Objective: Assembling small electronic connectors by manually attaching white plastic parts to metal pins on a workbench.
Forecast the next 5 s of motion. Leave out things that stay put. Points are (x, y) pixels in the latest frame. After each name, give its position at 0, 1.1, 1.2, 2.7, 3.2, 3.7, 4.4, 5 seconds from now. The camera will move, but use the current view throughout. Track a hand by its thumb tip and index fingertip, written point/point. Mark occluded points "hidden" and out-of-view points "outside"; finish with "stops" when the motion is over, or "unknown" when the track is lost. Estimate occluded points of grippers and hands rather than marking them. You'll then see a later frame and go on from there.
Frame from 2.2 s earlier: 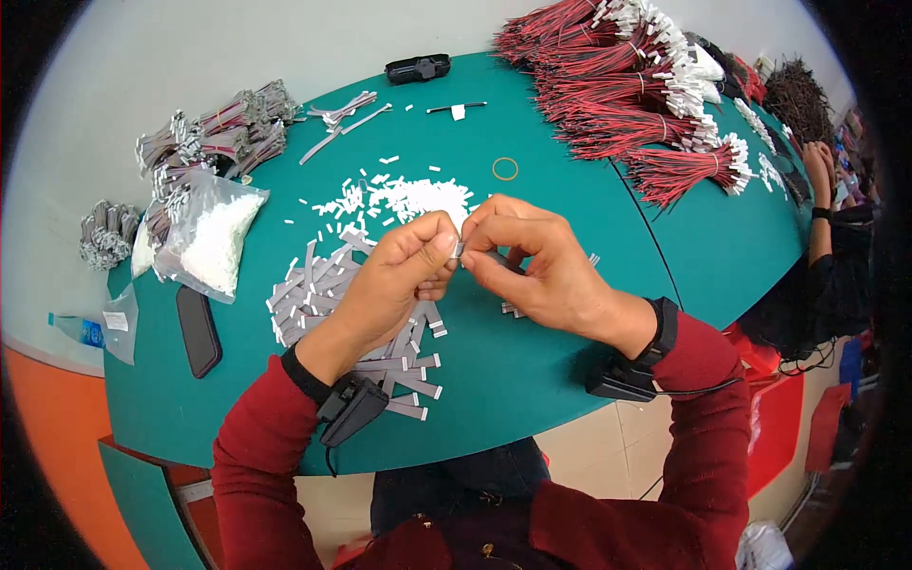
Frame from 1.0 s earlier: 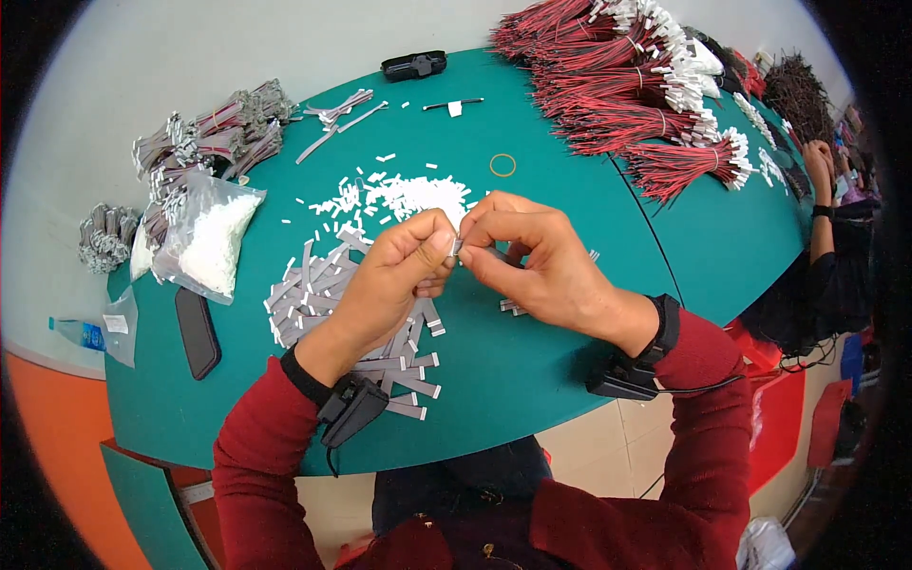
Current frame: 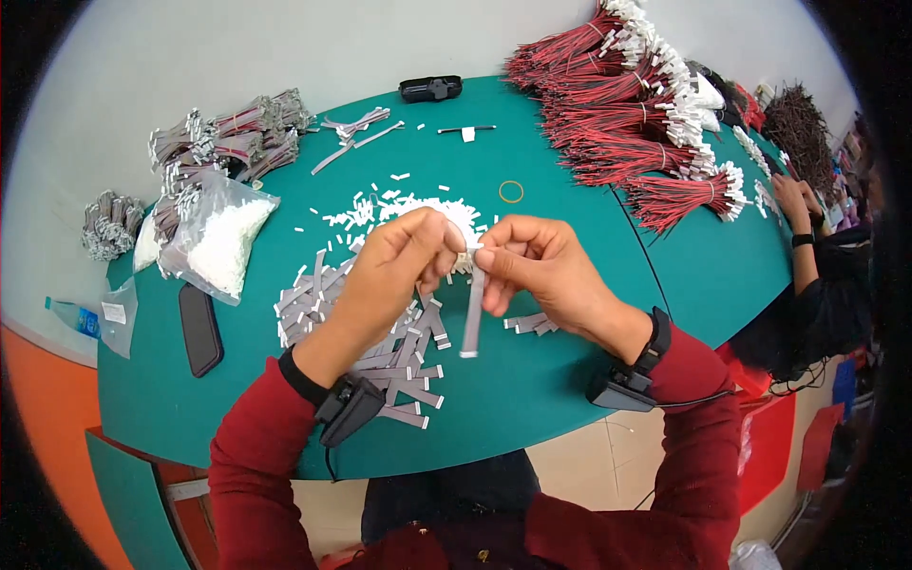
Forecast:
gray ribbon cable with white ends: (473, 304) (465, 255) (466, 255) (470, 262) (472, 262) (470, 264) (468, 269) (464, 275)
left hand: (457, 237)/(456, 262) (461, 253)/(457, 247) stops

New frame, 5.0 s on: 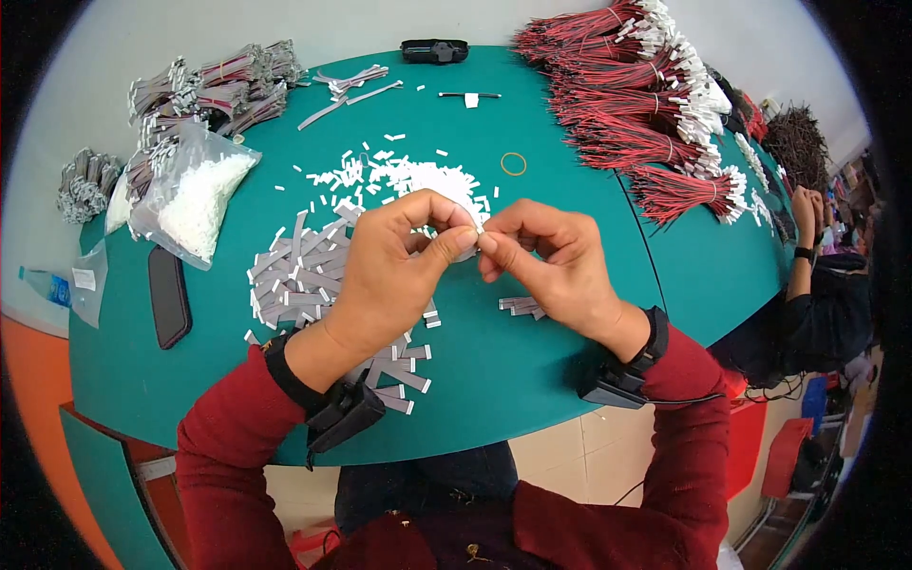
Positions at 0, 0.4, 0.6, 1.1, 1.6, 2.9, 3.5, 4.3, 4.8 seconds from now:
gray ribbon cable with white ends: (465, 249) (461, 249) (461, 246) (469, 231) (505, 224) (461, 211) hidden hidden hidden
gray ribbon cable: hidden hidden hidden hidden hidden hidden hidden (563, 267) (506, 233)
left hand: (471, 233)/(466, 233) (470, 231)/(465, 228) (472, 228)/(467, 226) (474, 232)/(472, 229) (482, 267)/(485, 248) (434, 177)/(434, 198) (338, 272)/(316, 290) (434, 260)/(430, 247) (470, 203)/(466, 199)
right hand: (488, 242)/(485, 245) (489, 232)/(486, 242) (491, 224)/(488, 238) (500, 209)/(494, 223) (525, 183)/(517, 196) (475, 239)/(477, 275) (503, 247)/(503, 269) (571, 269)/(569, 258) (493, 207)/(487, 219)

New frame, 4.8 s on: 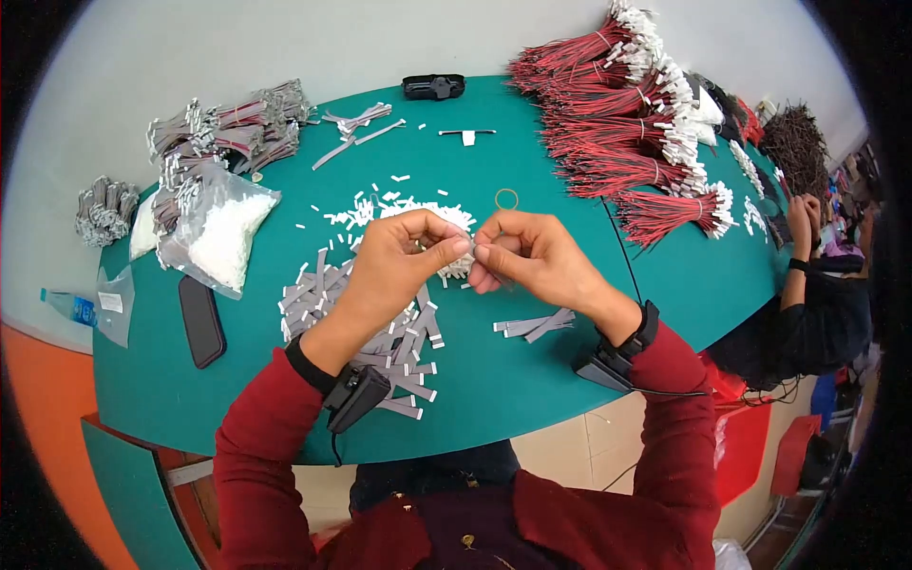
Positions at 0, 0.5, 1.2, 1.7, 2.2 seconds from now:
left hand: (463, 248)/(461, 242) (456, 251)/(461, 246) (456, 250)/(458, 248) (441, 291)/(441, 278) (441, 263)/(439, 256)
right hand: (483, 250)/(479, 259) (468, 254)/(461, 267) (471, 255)/(467, 266) (479, 247)/(477, 258) unknown

